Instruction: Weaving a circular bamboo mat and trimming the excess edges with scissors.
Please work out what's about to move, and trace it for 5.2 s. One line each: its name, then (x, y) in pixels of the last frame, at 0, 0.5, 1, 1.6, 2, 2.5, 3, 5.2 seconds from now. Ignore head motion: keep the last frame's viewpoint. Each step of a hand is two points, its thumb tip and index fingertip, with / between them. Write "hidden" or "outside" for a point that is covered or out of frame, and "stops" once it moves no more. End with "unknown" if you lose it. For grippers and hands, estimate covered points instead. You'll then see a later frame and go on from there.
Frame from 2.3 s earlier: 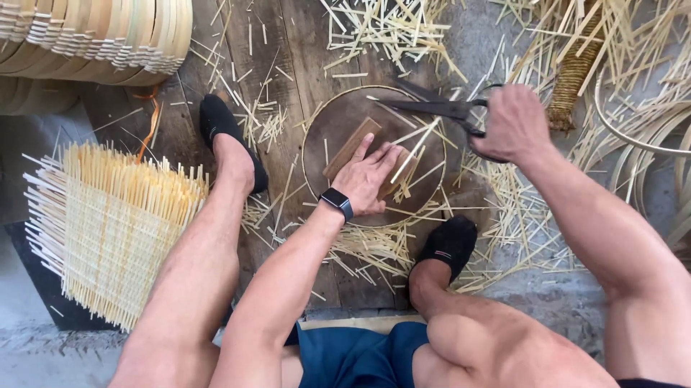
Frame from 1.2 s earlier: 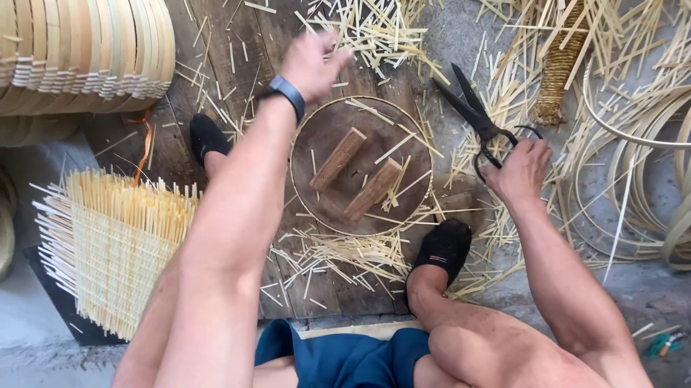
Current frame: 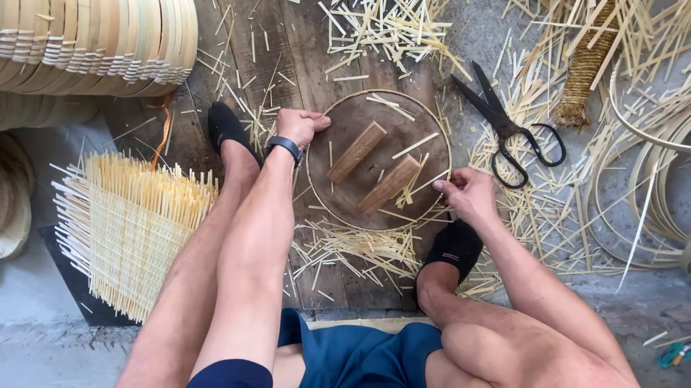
round wooden mold with two handles: (378, 160) (382, 156) (386, 134) (379, 124) (430, 147) (433, 180) (413, 148) (363, 163)
round woven bamboo tray: (378, 160) (382, 156) (386, 133) (373, 123) (430, 122) (404, 130) (298, 104) hidden
left hand: (329, 121)/(321, 116) (328, 190)/(336, 191) (347, 184)/(352, 181) (339, 170)/(327, 140) (397, 136)/(382, 100) (360, 117)/(355, 85) (178, 45)/(191, 90) unknown
right hand: (437, 183)/(445, 179) (442, 184)/(440, 182) (440, 175)/(439, 170) (435, 140)/(426, 129) (418, 135)/(407, 119) (461, 183)/(445, 152) (454, 172)/(418, 170) (432, 226)/(432, 221)

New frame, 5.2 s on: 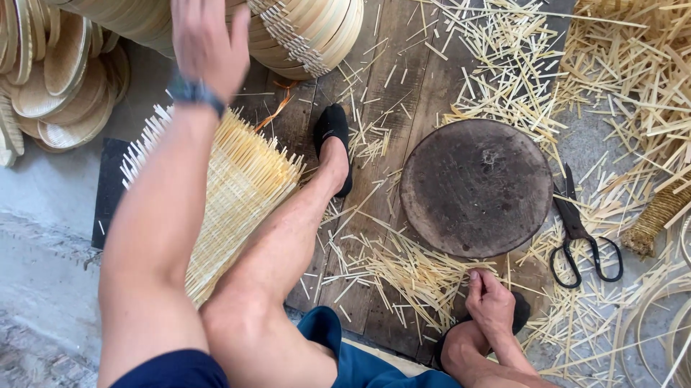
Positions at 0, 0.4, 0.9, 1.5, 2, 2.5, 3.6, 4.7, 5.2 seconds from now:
woven bamboo mat: (227, 194) (208, 185) (225, 125) (469, 171) (472, 168) (456, 166) (491, 174) stops
thin bamboo hoop: hidden hidden hidden hidden hidden outside (651, 123) (551, 110) (522, 168)
right hand: (473, 274)/(473, 270) (472, 268)/(475, 263) (485, 245)/(474, 251) (530, 207)/(534, 191) (538, 203)/(545, 192) outside outside outside outside/(652, 147)

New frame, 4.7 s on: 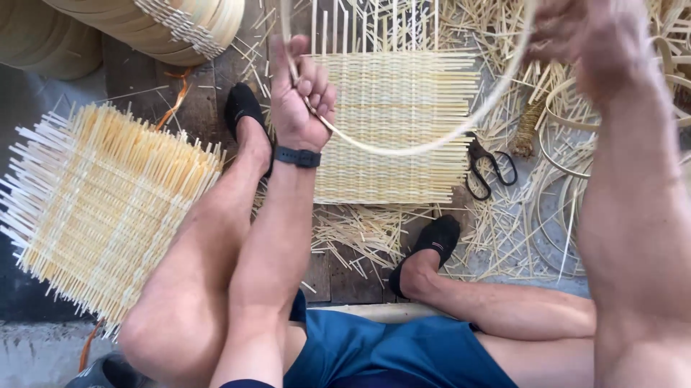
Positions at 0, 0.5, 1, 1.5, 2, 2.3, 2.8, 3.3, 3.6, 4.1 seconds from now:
woven bamboo mat: (387, 127) (387, 127) (387, 127) (387, 127) (387, 127) (387, 127) (387, 127) (372, 125) (372, 118) (365, 128)
thin bamboo hoop: (408, 48) (403, 112) (377, 85) (366, 121) (365, 126) (366, 130) (368, 132) (369, 132) (370, 134) (364, 141)
left hand: (290, 46)/(317, 43) (304, 83)/(311, 113) (278, 101)/(288, 84) (291, 123)/(292, 122) (301, 131)/(295, 129) (303, 135)/(297, 135) (302, 137)/(296, 136) (360, 76)/(348, 79) (357, 64)/(355, 65) (355, 68)/(345, 82)
right hand: outside/(522, 19) (511, 34)/(491, 67) (466, 84)/(456, 73) (437, 130)/(438, 108) (429, 129)/(433, 120) (428, 136)/(435, 129) (429, 137)/(434, 131) (339, 200)/(347, 152) (343, 197)/(346, 154) (369, 71)/(370, 73)

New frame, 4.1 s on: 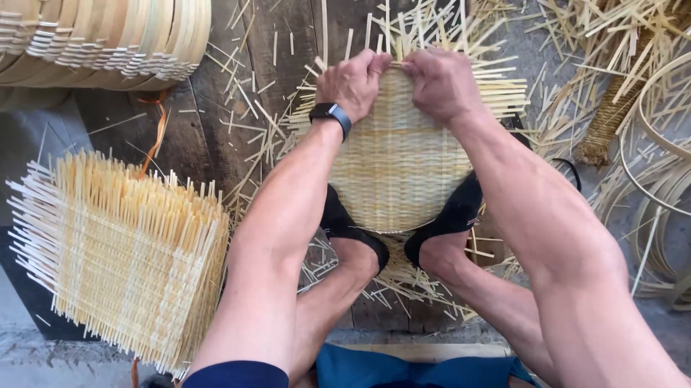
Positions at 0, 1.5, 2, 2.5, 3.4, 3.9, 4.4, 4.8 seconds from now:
large black scissors: (540, 156) (540, 156) (540, 156) (540, 156) (543, 183) (481, 172) (479, 179) (507, 198)
round wooden mold with two handles: hidden hidden hidden (392, 156) (389, 186) (384, 176) (380, 174) (377, 173)
woven bamboo mat: (397, 149) (395, 112) (382, 129) (394, 142) (389, 178) (382, 170) stops
thin bamboo hoop: (397, 147) (394, 114) (382, 131) hidden hidden hidden hidden hidden
left hand: (389, 56)/(375, 70) (271, 75)/(286, 89) (312, 108)/(300, 107) (257, 137)/(290, 129) (388, 225)/(429, 160) (387, 215)/(412, 169) (409, 211)/(396, 152) (412, 196)/(395, 155)
right hand: (407, 63)/(408, 64) (577, 90)/(597, 105) (453, 151)/(463, 144) (532, 149)/(481, 151) (522, 220)/(532, 215) (465, 202)/(468, 217) (488, 184)/(470, 201) (494, 220)/(513, 222)

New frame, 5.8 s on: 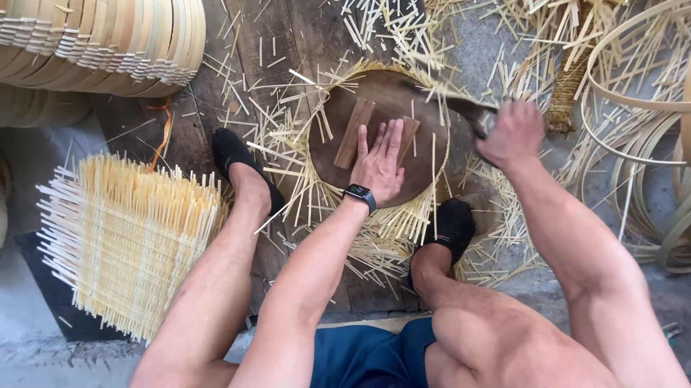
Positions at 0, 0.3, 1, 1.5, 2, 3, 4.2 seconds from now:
large black scissors: (475, 114) (493, 113) (450, 87) (445, 87) (445, 100) (434, 91) (475, 106)
round wooden mold with two handles: (378, 138) (380, 135) (378, 129) (377, 133) (375, 145) (372, 144) (364, 147)
woven bamboo mat: (376, 140) (376, 138) (374, 131) (374, 133) (371, 143) (372, 142) (364, 147)
left hand: (399, 169)/(395, 120) (382, 175)/(399, 127) (384, 170)/(398, 141) (368, 174)/(391, 162) (423, 157)/(359, 122) (390, 191)/(386, 126) (359, 194)/(383, 178)
right hand: (477, 125)/(506, 121) (501, 129)/(520, 136) (467, 114)/(498, 96) (469, 108)/(495, 84) (460, 122)/(487, 102) (458, 111)/(482, 86) (490, 115)/(510, 113)

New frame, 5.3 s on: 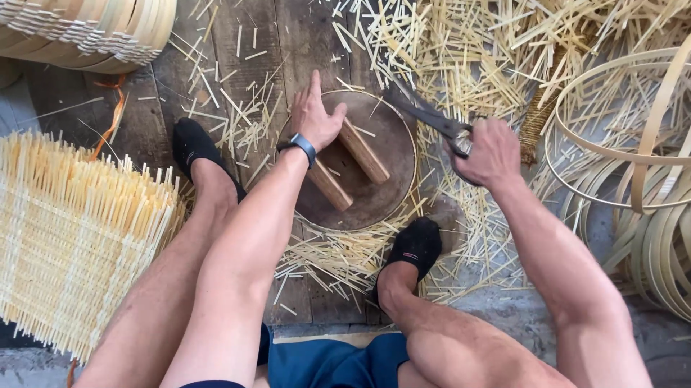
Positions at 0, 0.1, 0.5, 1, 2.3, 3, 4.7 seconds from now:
large black scissors: (448, 127) (431, 124) (471, 119) (471, 125) stops
round wooden mold with two handles: (352, 161) (351, 160) (348, 162) (354, 163) (356, 153) (397, 138) (376, 179)
woven bamboo mat: (352, 161) (351, 160) (348, 162) (354, 163) (356, 153) (397, 110) (347, 94)
thin bamboo hoop: hidden hidden hidden hidden (356, 153) (397, 103) (347, 94)
left hand: (344, 109)/(312, 70) (341, 107)/(311, 69) (345, 100)/(334, 83) (381, 99)/(369, 98) (319, 200)/(323, 199) (340, 153)/(338, 118) (321, 180)/(334, 165)
right hand: (449, 146)/(479, 144) (444, 144)/(469, 129) (467, 149)/(497, 136) (418, 151)/(421, 157) (411, 185)/(407, 188) (381, 159)/(387, 141) (411, 210)/(392, 221)

